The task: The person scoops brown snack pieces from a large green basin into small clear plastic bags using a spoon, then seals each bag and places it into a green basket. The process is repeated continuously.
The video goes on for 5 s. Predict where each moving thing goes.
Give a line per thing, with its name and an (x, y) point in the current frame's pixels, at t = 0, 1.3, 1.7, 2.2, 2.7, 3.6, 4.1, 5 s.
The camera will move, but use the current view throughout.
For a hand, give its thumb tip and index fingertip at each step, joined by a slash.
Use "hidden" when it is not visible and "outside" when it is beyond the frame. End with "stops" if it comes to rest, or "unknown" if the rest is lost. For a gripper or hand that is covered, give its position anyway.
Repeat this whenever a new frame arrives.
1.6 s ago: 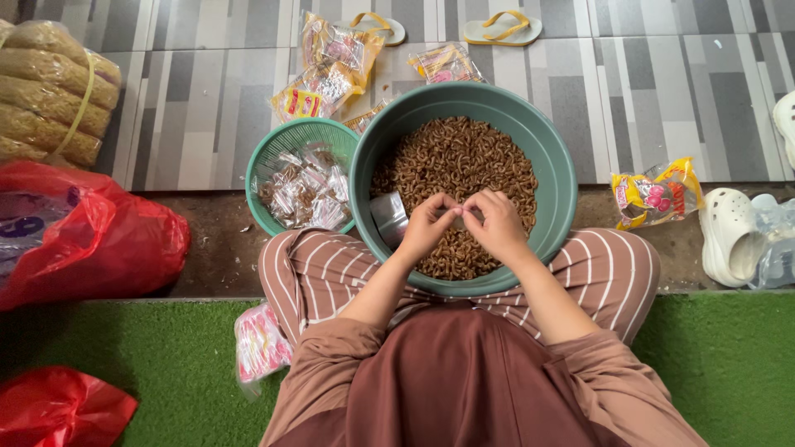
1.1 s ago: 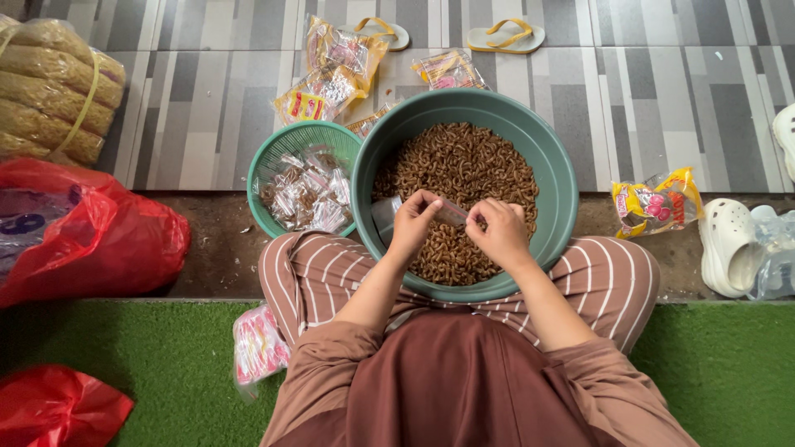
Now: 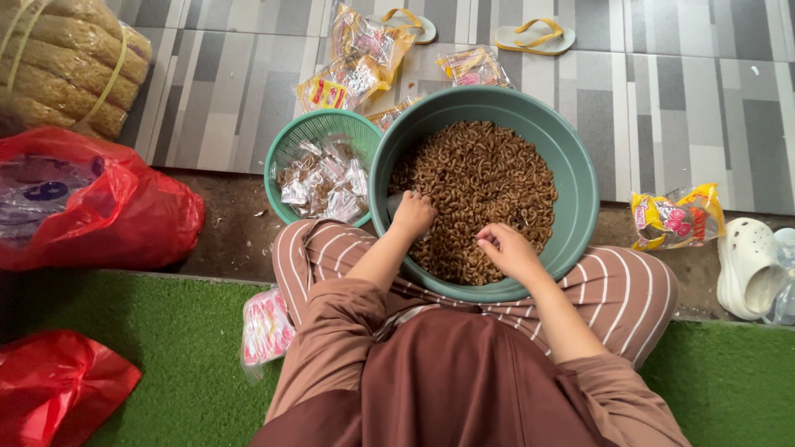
small clear plastic bag: hidden (470, 216) (477, 226) (473, 218) (484, 226) (464, 216) (455, 210) (457, 212)
left hand: (427, 214)/(428, 214) (476, 225)/(468, 221) (474, 234)/(470, 236) (473, 230)/(466, 234) (481, 250)/(482, 227) (471, 225)/(465, 208) (461, 217)/(453, 194) (471, 221)/(457, 194)
right hand: (480, 242)/(481, 238) (478, 236)/(477, 236) (476, 240)/(479, 242) (484, 232)/(476, 227) (490, 238)/(489, 227) (519, 226)/(531, 218) (544, 198)/(540, 199) (551, 197)/(535, 201)

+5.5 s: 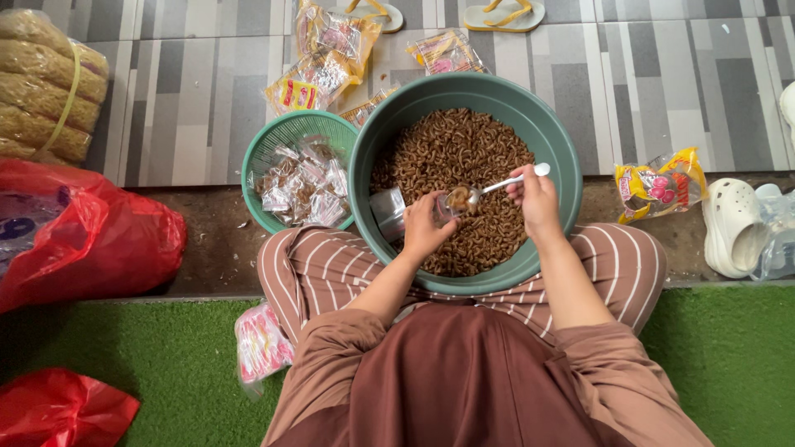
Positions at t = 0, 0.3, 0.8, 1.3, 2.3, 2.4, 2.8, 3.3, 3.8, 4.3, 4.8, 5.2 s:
small clear plastic bag: (443, 209) (445, 212) (429, 201) (430, 200) (440, 206) (441, 206) (426, 203) (420, 195) (394, 190) (399, 196) (414, 201) (418, 200)
metal spoon: (497, 186) (475, 193) (488, 188) (498, 188) (498, 184) (489, 188) (501, 185) (495, 194) (495, 192) (481, 198) (494, 192) (496, 189)
left hand: (457, 222)/(443, 193) (457, 222)/(446, 194) (441, 204)/(433, 186) (441, 207)/(431, 179) (454, 217)/(438, 190) (454, 216)/(438, 189) (419, 197)/(431, 174) (438, 213)/(434, 172) (397, 189)/(406, 169) (366, 180)/(412, 166) (408, 197)/(417, 174) (437, 208)/(423, 189)
right hand: (530, 167)/(513, 176) (493, 181)/(488, 184) (504, 177)/(500, 179) (526, 179)/(514, 181) (537, 171)/(524, 175) (516, 178)/(506, 183) (525, 177)/(517, 178) (516, 183)/(509, 186) (517, 181)/(509, 185) (501, 186)/(492, 190) (521, 183)/(509, 186) (527, 181)/(514, 183)

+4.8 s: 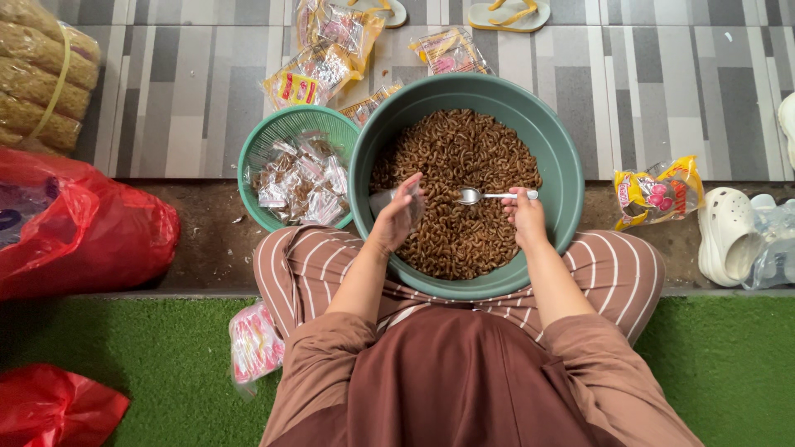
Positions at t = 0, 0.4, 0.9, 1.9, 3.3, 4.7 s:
small clear plastic bag: (415, 202) (420, 201) (427, 205) (435, 209) (448, 218) (420, 196)
metal spoon: (494, 195) (496, 192) (471, 191) hidden hidden hidden
left hand: (410, 198)/(419, 175) (438, 209)/(424, 191) (445, 218)/(426, 194) (453, 224)/(437, 199) (437, 205)/(442, 207) (405, 185)/(407, 186)
right hand: (522, 187)/(510, 189) (528, 186)/(515, 187) (496, 192)/(489, 192) (483, 203)/(489, 186) (465, 209)/(467, 202) (469, 220)/(473, 219)

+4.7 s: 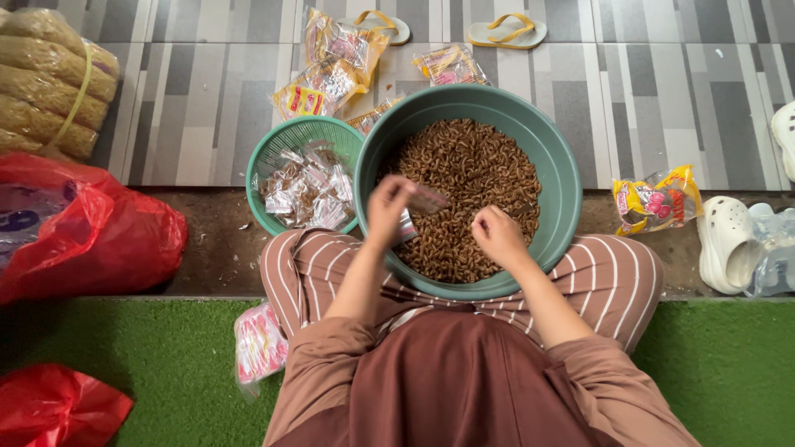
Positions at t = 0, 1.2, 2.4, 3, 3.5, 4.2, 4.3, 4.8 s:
small clear plastic bag: hidden hidden (463, 225) (459, 223) (471, 220) (452, 221) (450, 217) (445, 214)
metal spoon: hidden (517, 213) (517, 213) (517, 213) (517, 213) (523, 215) (520, 213) (527, 190)
left hand: (412, 189)/(414, 190) (427, 211)/(417, 208) (458, 231)/(460, 235) (461, 229)/(452, 231) (466, 242)/(468, 218) (459, 230)/(448, 218) (459, 224)/(446, 213) (455, 221)/(443, 213)
right hand: (474, 224)/(478, 223) (470, 242)/(469, 234) (461, 238)/(465, 241) (473, 228)/(471, 225) (471, 234)/(471, 214) (517, 222)/(532, 217) (519, 218)/(532, 209) (546, 182)/(541, 182)

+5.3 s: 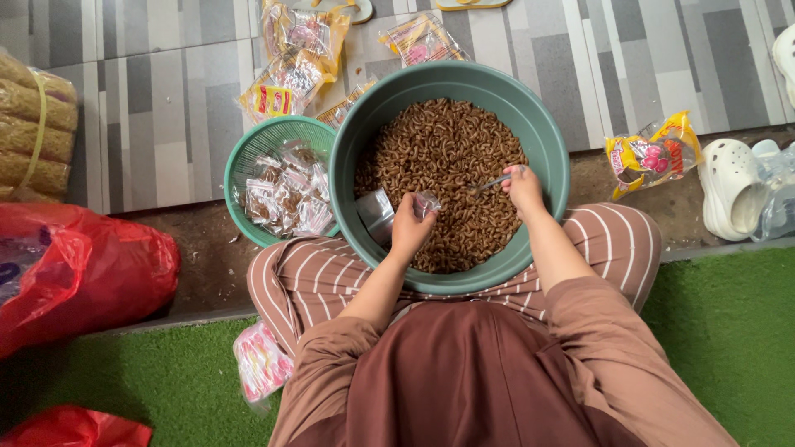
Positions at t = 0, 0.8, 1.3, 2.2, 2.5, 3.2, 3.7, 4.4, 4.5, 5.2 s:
small clear plastic bag: (425, 205) (426, 205) (428, 206) (411, 199) (412, 196) (426, 204) (413, 201) (433, 214) (438, 218) (445, 195)
metal spoon: (492, 183) (487, 179) (462, 186) (476, 192) (484, 184) (474, 182) (494, 179) hidden hidden hidden
left hand: (434, 211)/(421, 201) (440, 214)/(417, 194) (440, 212)/(426, 196) (402, 194)/(412, 174) (430, 204)/(414, 184) (442, 215)/(422, 190) (397, 194)/(419, 175) (437, 217)/(456, 207) (439, 216)/(460, 213) (437, 211)/(443, 198)
right hand: (515, 164)/(504, 170) (526, 162)/(511, 165) (488, 176)/(482, 177) (506, 177)/(494, 180) (518, 172)/(505, 173) (513, 166)/(501, 170) (530, 161)/(518, 162) (475, 193)/(483, 172) (456, 201)/(451, 192) (464, 184)/(457, 181)

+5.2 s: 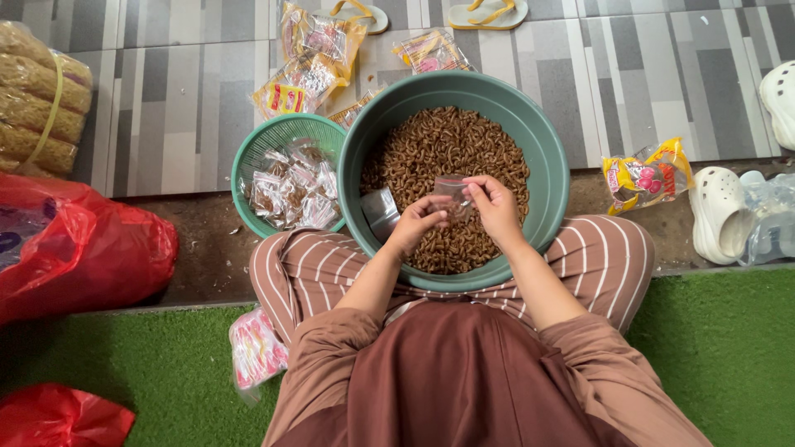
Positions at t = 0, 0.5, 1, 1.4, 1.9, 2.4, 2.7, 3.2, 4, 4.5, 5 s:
small clear plastic bag: (451, 196) (448, 211) (445, 200) (447, 203) (443, 200) (445, 200) (437, 200) (438, 204) (444, 209) (442, 214) (439, 219)
left hand: (442, 212)/(448, 200) (450, 221)/(451, 221) (442, 210)/(448, 212) (447, 218)/(448, 212) (434, 204)/(444, 209) (444, 213)/(446, 216) (440, 209)/(440, 211) (436, 205)/(446, 213) (434, 204)/(437, 204) (432, 202)/(432, 201) (438, 209)/(439, 211)
right hand: (471, 186)/(464, 183) (460, 198)/(456, 196) (456, 216)/(453, 210) (452, 222)/(451, 216) (456, 211)/(454, 207) (453, 215)/(450, 211) (454, 215)/(450, 214) (453, 213)/(452, 215) (459, 204)/(455, 200) (454, 208)/(450, 192) (446, 210)/(441, 199)

